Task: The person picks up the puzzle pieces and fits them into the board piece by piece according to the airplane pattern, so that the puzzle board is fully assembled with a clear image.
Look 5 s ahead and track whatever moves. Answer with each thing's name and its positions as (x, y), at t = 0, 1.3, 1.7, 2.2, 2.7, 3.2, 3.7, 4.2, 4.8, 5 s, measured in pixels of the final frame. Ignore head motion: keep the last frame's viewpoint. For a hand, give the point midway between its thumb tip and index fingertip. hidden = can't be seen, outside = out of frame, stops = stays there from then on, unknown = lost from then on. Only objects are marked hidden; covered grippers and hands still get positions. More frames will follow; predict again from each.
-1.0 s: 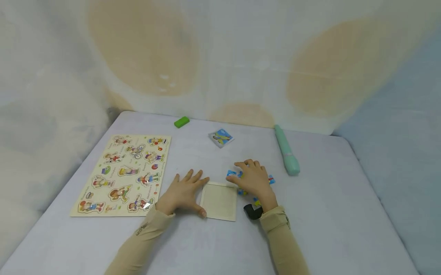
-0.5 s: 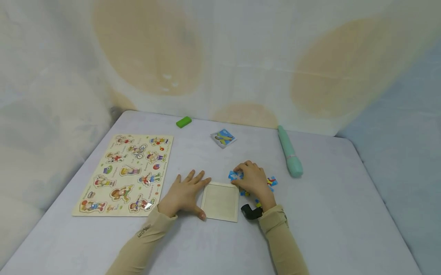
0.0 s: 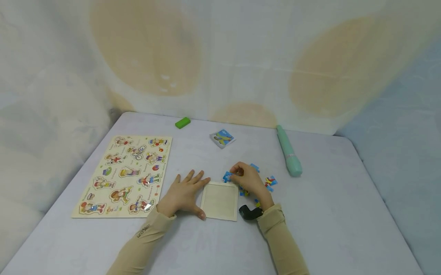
blue sky corner puzzle piece: (227, 176) (208, 186) stops
blue sky edge puzzle piece: (255, 167) (255, 167) (255, 167) (255, 167) (252, 167) (253, 167) (254, 166) (254, 166) (241, 169) (235, 170)
right hand: (231, 175) (213, 181) (212, 179) (249, 159) (258, 166) (255, 168) (255, 168) (258, 166) (245, 168) (239, 169)

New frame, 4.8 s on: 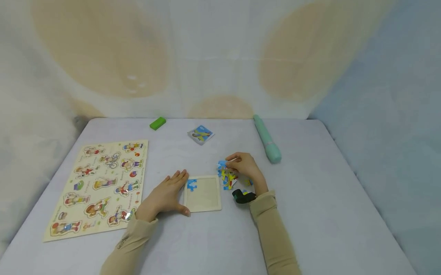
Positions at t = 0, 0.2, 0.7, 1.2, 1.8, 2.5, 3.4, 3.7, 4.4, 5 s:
blue sky edge puzzle piece: (223, 164) (217, 166) (203, 179) stops
blue puzzle piece with red tail: (252, 171) (252, 171) (252, 171) (252, 171) (252, 171) (252, 171) (252, 171) (251, 171) (250, 166) (246, 156)
right hand: (227, 162) (221, 164) (208, 175) (205, 178) (207, 180) (208, 181) (254, 163) (252, 167) (249, 166) (246, 160)

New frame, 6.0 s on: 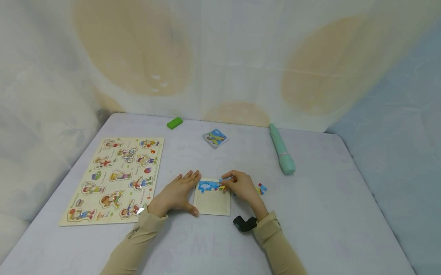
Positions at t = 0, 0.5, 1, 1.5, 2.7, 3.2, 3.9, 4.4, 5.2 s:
yellow fuselage puzzle piece: (236, 180) (236, 180) (236, 180) (236, 180) (244, 176) (242, 176) (218, 191) (213, 197) (213, 198)
right hand: (223, 180) (222, 183) (227, 177) (244, 173) (245, 176) (245, 174) (222, 186) (216, 190) (214, 190)

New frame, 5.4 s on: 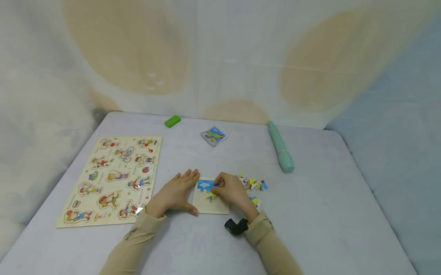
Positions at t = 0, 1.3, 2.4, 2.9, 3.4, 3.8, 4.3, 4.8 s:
yellow and white wing puzzle piece: (254, 184) (251, 183) (226, 191) (214, 200) (211, 203) stops
right hand: (215, 188) (254, 181) (231, 187) (218, 196) (216, 198) (216, 199) (221, 189) (244, 177)

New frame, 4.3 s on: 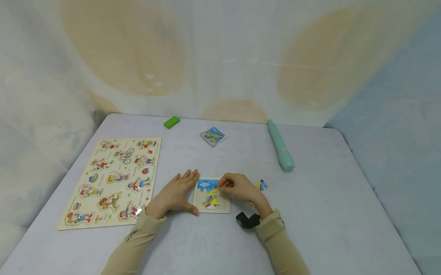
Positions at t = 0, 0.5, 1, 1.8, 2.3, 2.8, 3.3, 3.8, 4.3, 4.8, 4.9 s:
white puzzle piece with red nose: (243, 179) (243, 178) (242, 179) (237, 176) (215, 183) (203, 197) (203, 202) stops
right hand: (221, 189) (243, 176) (245, 180) (236, 174) (215, 182) (206, 192) (202, 198) (201, 198) (199, 197) (218, 181) (225, 179)

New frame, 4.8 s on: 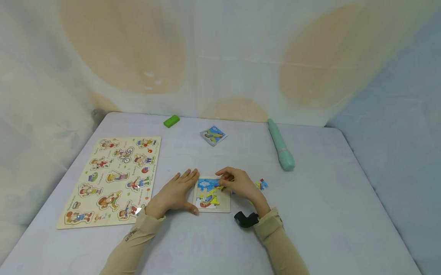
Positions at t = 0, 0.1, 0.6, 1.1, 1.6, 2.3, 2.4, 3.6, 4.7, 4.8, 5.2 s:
blue and yellow puzzle piece: (237, 189) (237, 189) (236, 188) (236, 188) (239, 181) (241, 177) (242, 176) (204, 192) stops
right hand: (218, 180) (225, 178) (238, 187) (236, 186) (238, 182) (238, 179) (237, 177) (208, 184) (205, 189) (207, 187) (243, 165)

